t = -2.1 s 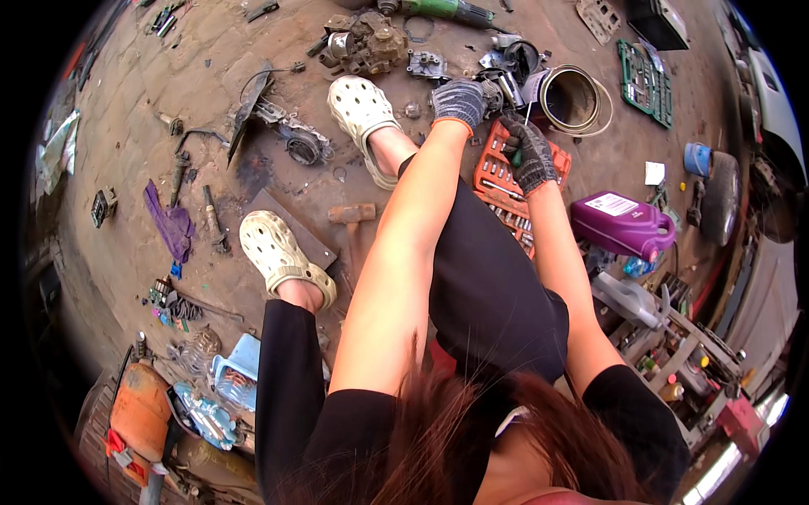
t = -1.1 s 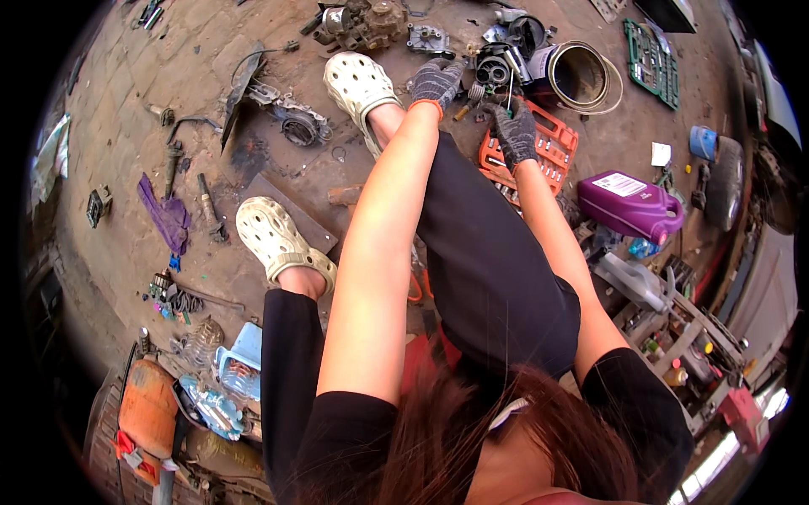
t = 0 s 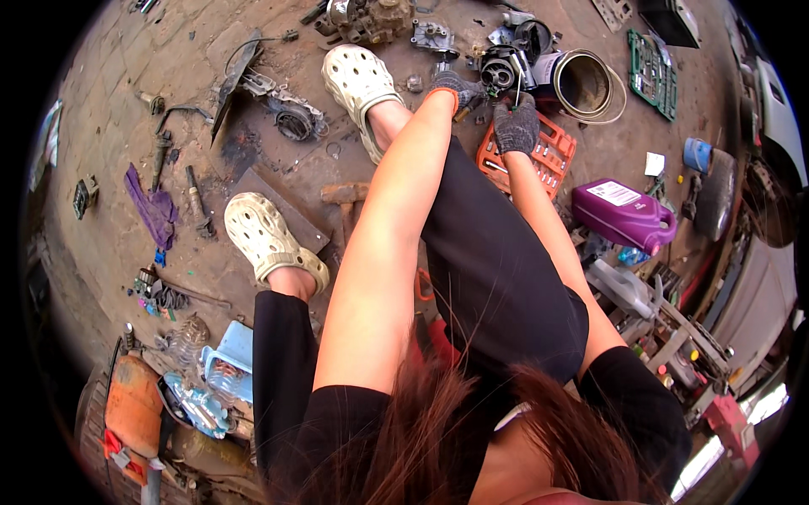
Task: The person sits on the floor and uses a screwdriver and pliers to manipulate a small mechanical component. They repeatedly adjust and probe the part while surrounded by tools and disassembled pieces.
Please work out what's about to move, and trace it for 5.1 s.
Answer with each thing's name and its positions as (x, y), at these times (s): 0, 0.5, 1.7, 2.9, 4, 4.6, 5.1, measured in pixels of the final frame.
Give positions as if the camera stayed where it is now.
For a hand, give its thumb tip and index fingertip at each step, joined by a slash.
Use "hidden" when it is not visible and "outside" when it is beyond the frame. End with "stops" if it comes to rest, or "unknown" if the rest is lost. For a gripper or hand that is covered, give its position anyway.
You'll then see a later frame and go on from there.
green-handled screwdriver: (517, 98) (547, 116) (520, 122) (498, 119) (521, 128) (528, 109) (512, 125)
small metal gear-and-shaft component: hidden hidden hidden (453, 86) hidden (410, 154) (416, 117)
left hand: (490, 95)/(465, 80) (484, 91)/(456, 72) (496, 89)/(499, 65) (446, 65)/(457, 63) (419, 97)/(449, 101) (408, 101)/(456, 124) (404, 93)/(428, 87)
right hand: (502, 103)/(513, 96) (532, 109)/(534, 102) (509, 108)/(502, 101) (491, 137)/(484, 142) (485, 133)/(489, 118) (499, 111)/(497, 105) (471, 127)/(485, 97)

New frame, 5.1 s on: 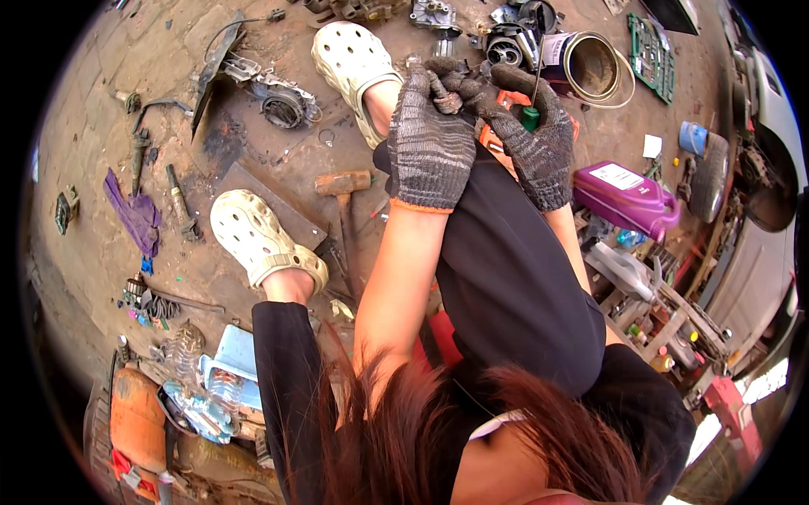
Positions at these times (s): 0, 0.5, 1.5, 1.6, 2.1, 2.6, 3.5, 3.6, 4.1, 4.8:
green-handled screwdriver: (532, 109) (530, 104) (492, 98) (493, 96) (492, 99) (491, 88) (497, 97) stops
small metal gear-and-shaft component: (444, 97) (439, 97) (403, 86) (402, 85) (411, 83) (406, 87) (401, 73) (401, 72) (398, 63) (392, 86)
left hand: (415, 70)/(443, 65) (403, 71)/(428, 66) (366, 81)/(390, 74) (364, 82)/(385, 76) (378, 73)/(399, 64) (374, 75)/(395, 68) (576, 102)/(560, 100) (558, 66)/(542, 80) (371, 33)/(394, 57) (382, 52)/(411, 90)
right hand: (489, 110)/(503, 78) (500, 94)/(501, 90) (467, 105)/(462, 93) (466, 109)/(460, 93) (460, 99)/(460, 90) (497, 98)/(483, 112) (439, 130)/(441, 113) (435, 132)/(439, 110) (465, 109)/(468, 101) (463, 106)/(464, 103)

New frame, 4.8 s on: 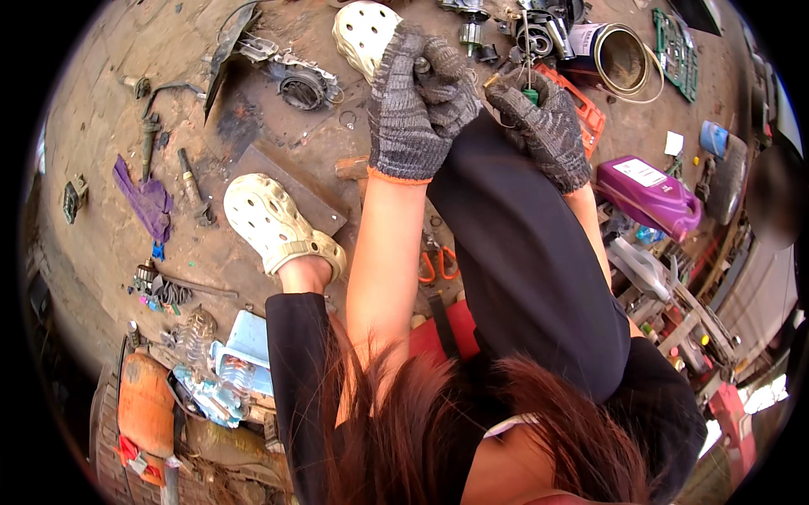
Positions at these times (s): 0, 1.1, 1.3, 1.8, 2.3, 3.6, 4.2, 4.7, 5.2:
green-handled screwdriver: (530, 86) (534, 83) (539, 83) (537, 91) (526, 109) outside outside outside outside
small metal gear-and-shaft component: (422, 68) hidden hidden hidden (354, 71) outside outside stops
left hand: (411, 32)/(443, 73) (492, 70)/(485, 56) (493, 53)/(472, 43) (491, 64)/(468, 53) (367, 72)/(355, 56) outside outside outside outside
right hand: (495, 92)/(494, 89) (513, 77)/(514, 68) (520, 76)/(520, 70) (516, 86)/(520, 81) (530, 136)/(534, 107) outside outside outside outside

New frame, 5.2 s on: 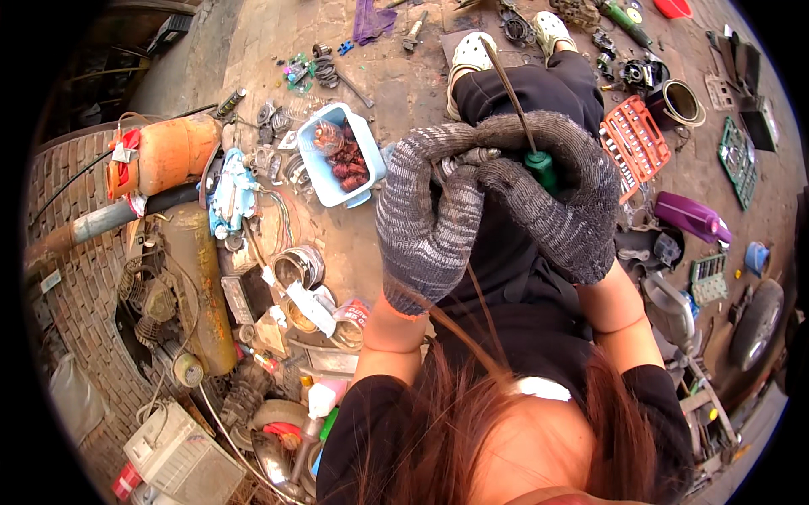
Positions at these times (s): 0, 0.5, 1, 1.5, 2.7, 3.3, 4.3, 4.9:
green-handled screwdriver: (533, 150) (527, 127) (467, 158) (482, 129) (439, 143) hidden (413, 152) (399, 137)
small metal gear-and-shaft component: (465, 159) (442, 151) (405, 127) (402, 139) (380, 109) (366, 98) (361, 101) (354, 97)
left hand: (467, 170)/(459, 141) (464, 147)/(434, 129) (415, 135)/(396, 110) (431, 128)/(419, 111) (389, 120)/(371, 104) (374, 109)/(355, 97) (353, 111)/(356, 104) (347, 116)/(343, 108)
right hand: (497, 171)/(499, 133) (518, 143)/(501, 106) (501, 187)/(483, 148) (509, 149)/(486, 125) (474, 165)/(462, 141) (435, 161)/(423, 134) (438, 181)/(420, 139) (435, 175)/(418, 135)

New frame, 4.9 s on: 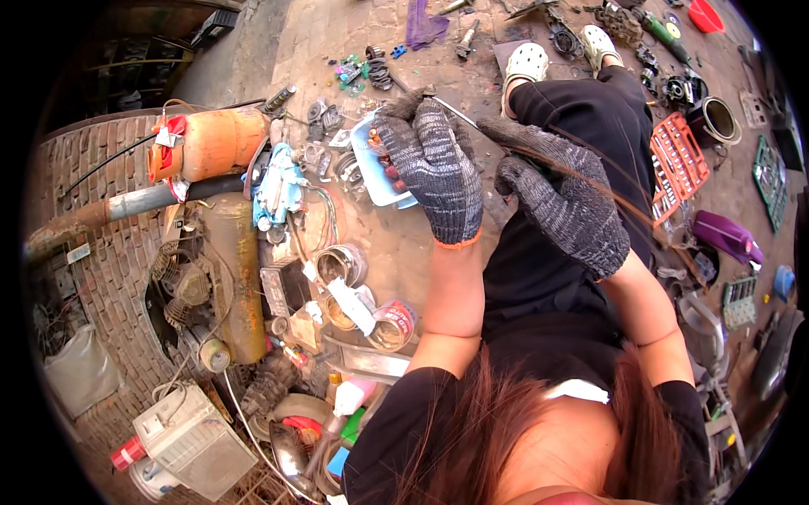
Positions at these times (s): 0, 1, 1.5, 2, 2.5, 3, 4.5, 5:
green-handled screwdriver: (487, 134) (571, 154) (512, 203) (512, 203) (512, 203) (512, 203) hidden hidden
small metal gear-and-shaft component: (426, 96) (387, 78) (463, 60) (456, 63) (460, 73) (453, 80) (526, 88) (550, 123)
green-handled long-nose pliers: hidden (521, 181) (521, 181) (521, 181) (521, 181) (521, 181) (581, 148) (583, 183)
left hand: (420, 113)/(414, 106) (384, 95)/(392, 88) (453, 60)/(456, 56) (454, 60)/(451, 58) (455, 74)/(459, 73) (452, 85)/(454, 81) (521, 93)/(516, 87) (545, 134)/(542, 115)
right hand: (510, 175)/(494, 136) (561, 157)/(570, 159) (549, 187)/(551, 186) (529, 200)/(537, 193) (520, 174)/(525, 187) (559, 171)/(559, 158) (596, 181)/(580, 175) (590, 229)/(573, 196)

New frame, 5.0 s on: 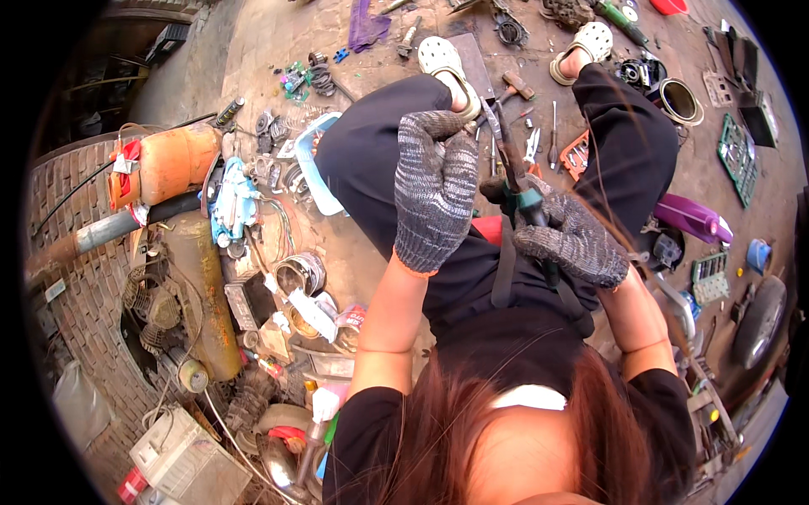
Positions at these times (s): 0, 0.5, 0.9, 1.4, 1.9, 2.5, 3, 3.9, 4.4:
small metal gear-and-shaft component: (468, 130) (466, 144) (470, 143) (466, 142) (490, 143) (503, 130) (504, 129) (500, 137) (495, 141)
green-handled long-nose pliers: (518, 183) (513, 198) (518, 200) (534, 187) (544, 187) (553, 183) (551, 184) (544, 186) (540, 190)
left hand: (463, 142)/(458, 122) (475, 152)/(464, 101) (473, 151)/(469, 108) (490, 146)/(478, 118) (509, 162)/(489, 133) (501, 148)/(489, 112) (498, 151)/(481, 112) (497, 160)/(488, 120) (492, 166)/(481, 124)
right hand: (519, 237)/(503, 200) (526, 244)/(509, 221) (526, 244)/(514, 227) (531, 229)/(528, 211) (538, 234)/(531, 203) (550, 224)/(537, 203) (548, 224)/(536, 206) (546, 226)/(532, 220) (549, 232)/(530, 225)

